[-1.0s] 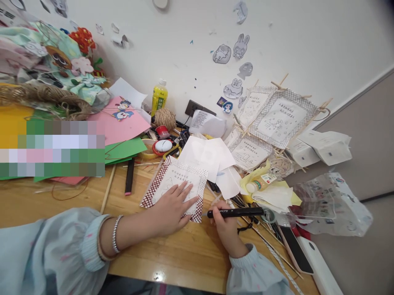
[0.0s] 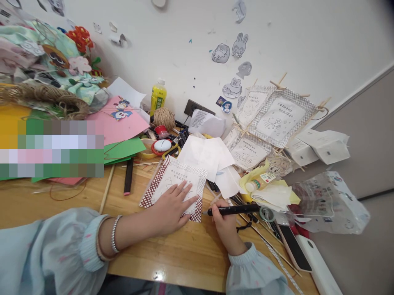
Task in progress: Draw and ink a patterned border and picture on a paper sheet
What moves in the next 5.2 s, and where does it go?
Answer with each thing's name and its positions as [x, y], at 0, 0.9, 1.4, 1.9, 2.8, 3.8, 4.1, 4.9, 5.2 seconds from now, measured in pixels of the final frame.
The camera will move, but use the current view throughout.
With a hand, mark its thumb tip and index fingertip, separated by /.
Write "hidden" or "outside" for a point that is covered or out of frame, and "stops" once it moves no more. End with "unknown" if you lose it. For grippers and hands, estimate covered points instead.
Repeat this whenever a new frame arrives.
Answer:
paper sheet with red checkered border: [176, 188] [175, 189] [173, 193] [173, 197] stops
black marker pen: [233, 210] [234, 208] [239, 201] [232, 202] [231, 208] [228, 212] [231, 212] [230, 209] [226, 212]
left hand: [189, 215]/[198, 197] [188, 214]/[197, 197] [181, 187]/[185, 177] [184, 215]/[190, 216] [190, 219]/[197, 198] [192, 223]/[198, 197] stops
right hand: [212, 205]/[212, 216] [215, 203]/[215, 212] [223, 192]/[218, 194] [213, 193]/[211, 192] [209, 201]/[208, 206] [207, 205]/[207, 216] [208, 204]/[208, 213] [210, 201]/[209, 210] [204, 206]/[201, 211]

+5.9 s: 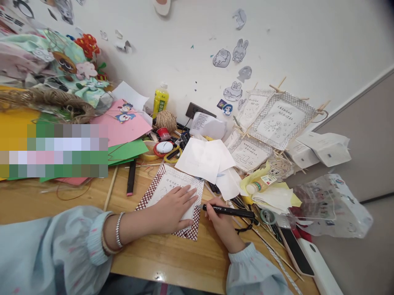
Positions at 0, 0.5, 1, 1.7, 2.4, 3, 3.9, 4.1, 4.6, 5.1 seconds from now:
black marker pen: [228, 211] [229, 208] [230, 206] [227, 207] [229, 206] [229, 204] [228, 204] [229, 200] [229, 203] [230, 203]
left hand: [193, 224]/[198, 198] [193, 224]/[198, 198] [189, 232]/[198, 202] stops
right hand: [208, 204]/[206, 209] [209, 201]/[207, 206] [208, 202]/[207, 209] [206, 204]/[207, 214] [207, 202]/[206, 208] [209, 199]/[208, 207] [209, 199]/[207, 205] [211, 198]/[210, 208] [210, 197]/[209, 203] [211, 196]/[209, 200]

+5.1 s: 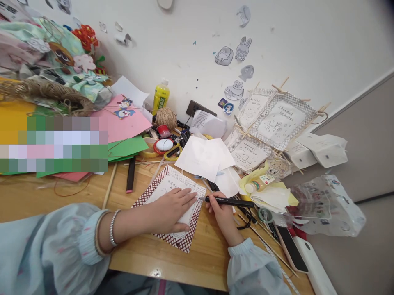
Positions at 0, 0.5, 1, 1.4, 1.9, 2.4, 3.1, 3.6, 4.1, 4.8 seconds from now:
black marker pen: [229, 202] [232, 199] [228, 210] [229, 208] [227, 209] [227, 209] [226, 208] [226, 209] [232, 210] [230, 208]
right hand: [210, 194]/[209, 198] [213, 195]/[212, 204] [206, 204]/[205, 212] [210, 200]/[209, 209] [207, 202]/[204, 207] [206, 202]/[203, 206] [206, 202]/[203, 203] [206, 201]/[203, 200] [215, 194]/[212, 191] [221, 190]/[217, 184]

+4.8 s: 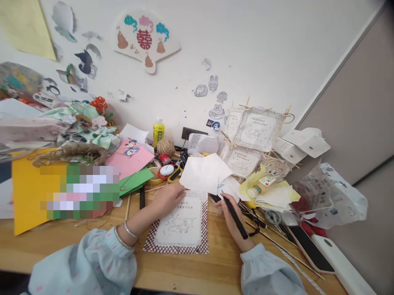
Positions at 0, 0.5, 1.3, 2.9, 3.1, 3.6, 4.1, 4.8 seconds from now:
paper sheet with red checkered border: [180, 223] [190, 211] [198, 202] [203, 197] [206, 198] [214, 198] [209, 205] [209, 204]
black marker pen: [234, 216] [232, 216] [237, 213] [241, 213] [243, 213] [243, 199] [246, 201] [216, 209]
left hand: [183, 193]/[183, 197] [183, 185]/[180, 187] [183, 186]/[183, 172] [186, 196]/[187, 189] [185, 196]/[185, 188] [187, 193]/[188, 187] [191, 200]/[197, 193] [189, 219]/[201, 194]
right hand: [222, 200]/[219, 195] [217, 206]/[217, 195] [224, 202]/[225, 191] [228, 201]/[230, 190] [232, 199]/[235, 189] [234, 188]/[229, 180] [234, 187]/[230, 180] [194, 214]/[197, 221]

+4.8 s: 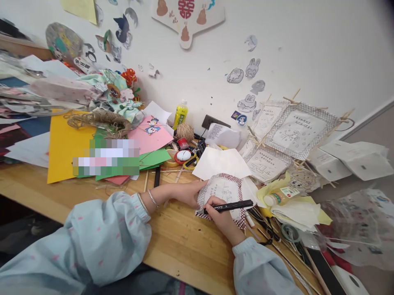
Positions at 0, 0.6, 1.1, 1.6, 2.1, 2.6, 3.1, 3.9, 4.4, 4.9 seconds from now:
left hand: [198, 209]/[214, 187] [196, 211]/[214, 191] [195, 207]/[212, 191] [195, 208]/[212, 192] [194, 203]/[211, 192] [194, 204]/[210, 190] [194, 200]/[209, 193] [195, 202]/[211, 193] [195, 199]/[208, 193] [194, 198]/[208, 192]

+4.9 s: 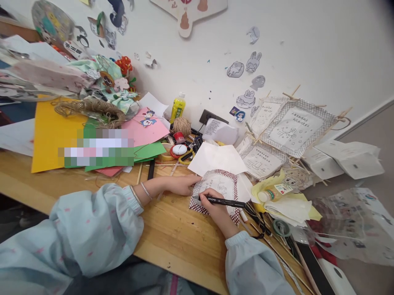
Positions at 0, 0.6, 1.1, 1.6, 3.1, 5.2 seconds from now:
black marker pen: [222, 202] [225, 195] [229, 195] [224, 196] [223, 197] [221, 198]
right hand: [201, 195]/[200, 202] [207, 199]/[210, 205] [209, 191]/[207, 198] [204, 194]/[206, 202] [203, 192]/[204, 200] [202, 191]/[202, 195]

